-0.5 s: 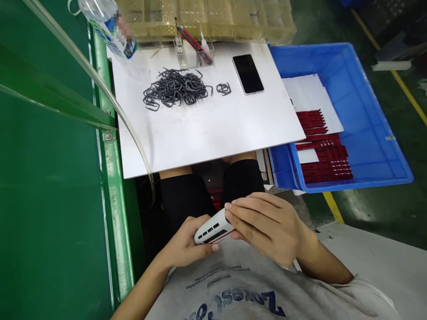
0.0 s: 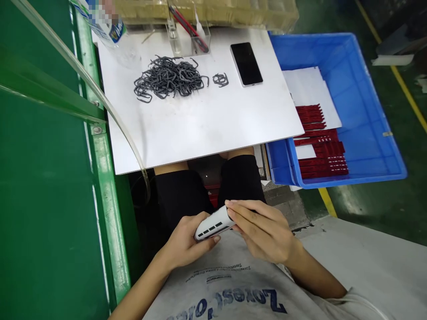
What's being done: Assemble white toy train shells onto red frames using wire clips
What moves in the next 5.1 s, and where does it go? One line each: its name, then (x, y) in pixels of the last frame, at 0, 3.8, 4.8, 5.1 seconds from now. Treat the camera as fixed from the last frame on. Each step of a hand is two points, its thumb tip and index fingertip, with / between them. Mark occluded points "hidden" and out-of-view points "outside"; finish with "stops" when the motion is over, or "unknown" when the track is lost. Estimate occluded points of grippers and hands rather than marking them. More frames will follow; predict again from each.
red train frame: hidden (303, 148) (304, 117) (247, 123)
right hand: (236, 222)/(228, 209) (306, 149)/(308, 143) (336, 114)/(317, 114) (257, 119)/(239, 120)

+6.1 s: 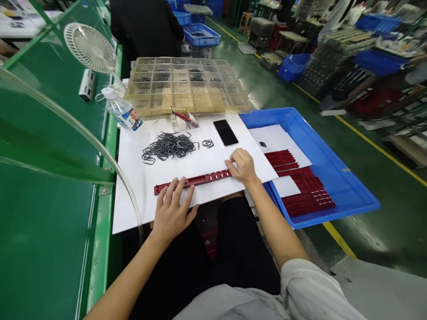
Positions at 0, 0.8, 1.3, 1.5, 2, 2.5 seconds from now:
left hand: (197, 203)/(193, 188) (195, 202)/(182, 180) (195, 203)/(182, 180) (196, 203)/(183, 180) (197, 203)/(182, 179) (197, 204)/(187, 183)
right hand: (225, 161)/(228, 165) (201, 190)/(211, 194) (186, 201)/(185, 192) (191, 190)/(200, 203) (199, 181)/(202, 190) (197, 184)/(195, 182)

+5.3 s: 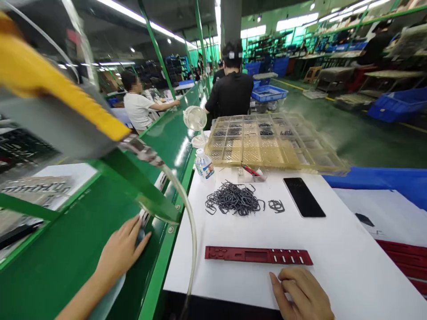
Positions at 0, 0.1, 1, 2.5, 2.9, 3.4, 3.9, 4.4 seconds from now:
white toy train shell with red stripe: (151, 201) (148, 220) hidden outside outside outside outside outside
yellow air blow gun: (60, 89) (60, 89) outside outside outside outside (54, 35) (136, 129)
right hand: (277, 275)/(284, 301) (258, 274)/(259, 289) unknown

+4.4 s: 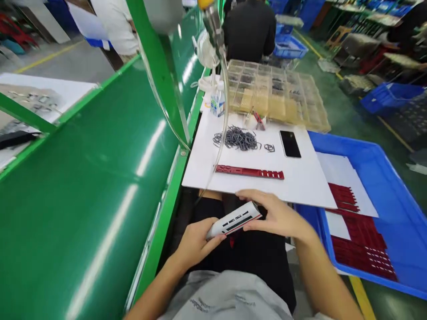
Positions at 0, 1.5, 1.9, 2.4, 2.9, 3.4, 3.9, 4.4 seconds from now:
white toy train shell with red stripe: (232, 221) (255, 170) (252, 169) (250, 171) (265, 196) (263, 237) (254, 237) (247, 241)
left hand: (225, 235)/(223, 226) (220, 169)/(219, 162) (219, 168)/(219, 163) (219, 170)/(217, 168) (230, 196)/(232, 186) (211, 231)/(219, 217) (208, 236)/(216, 219) (213, 236)/(225, 218)
right hand: (240, 224)/(236, 197) (286, 176)/(282, 167) (282, 177)/(279, 170) (280, 177)/(277, 170) (319, 194)/(298, 189) (331, 278)/(313, 241) (297, 268)/(287, 233) (265, 259)/(266, 232)

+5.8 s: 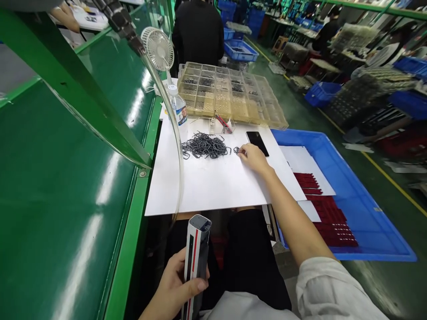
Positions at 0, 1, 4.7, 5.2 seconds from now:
white toy train shell with red stripe: (195, 265) (196, 260) (184, 248) (191, 249)
dark gray U-shaped wire clip: (238, 151) (229, 178) (229, 170) (238, 171)
left hand: (204, 280)/(203, 271) (207, 267)/(206, 265) (181, 258)/(191, 247) (188, 267)/(182, 243)
right hand: (239, 155)/(238, 156) (227, 182)/(223, 180) (234, 166)/(230, 167) (236, 172)/(232, 167)

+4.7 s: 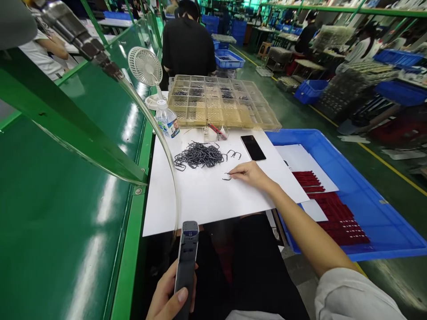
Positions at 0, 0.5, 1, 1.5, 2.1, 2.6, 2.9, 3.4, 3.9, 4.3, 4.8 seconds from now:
white toy train shell with red stripe: (186, 269) (195, 268) (202, 272) (219, 283) (224, 286) (232, 296) (234, 297) (235, 299) (237, 296) (242, 305) (252, 298)
dark gray U-shaped wire clip: (227, 178) (236, 178) (240, 187) (231, 259) (238, 260) (243, 266) (246, 270) (252, 276) (255, 275) hidden hidden
left hand: (183, 283)/(194, 266) (193, 290)/(185, 262) (210, 295)/(200, 273) (224, 306)/(212, 286) (224, 306)/(215, 294) (224, 309)/(221, 300) (222, 303)/(219, 294) (223, 307)/(221, 297) (224, 306)/(220, 295) (229, 309)/(226, 302) (236, 313)/(230, 297)
right hand: (231, 173)/(227, 174) (235, 179)/(230, 174) (240, 190)/(235, 188) (240, 266)/(225, 260) (246, 279)/(236, 262) (259, 295)/(248, 277) (270, 303)/(251, 284) (263, 300)/(253, 282) (270, 296)/(256, 276) (276, 309)/(262, 288) (263, 302)/(266, 255)

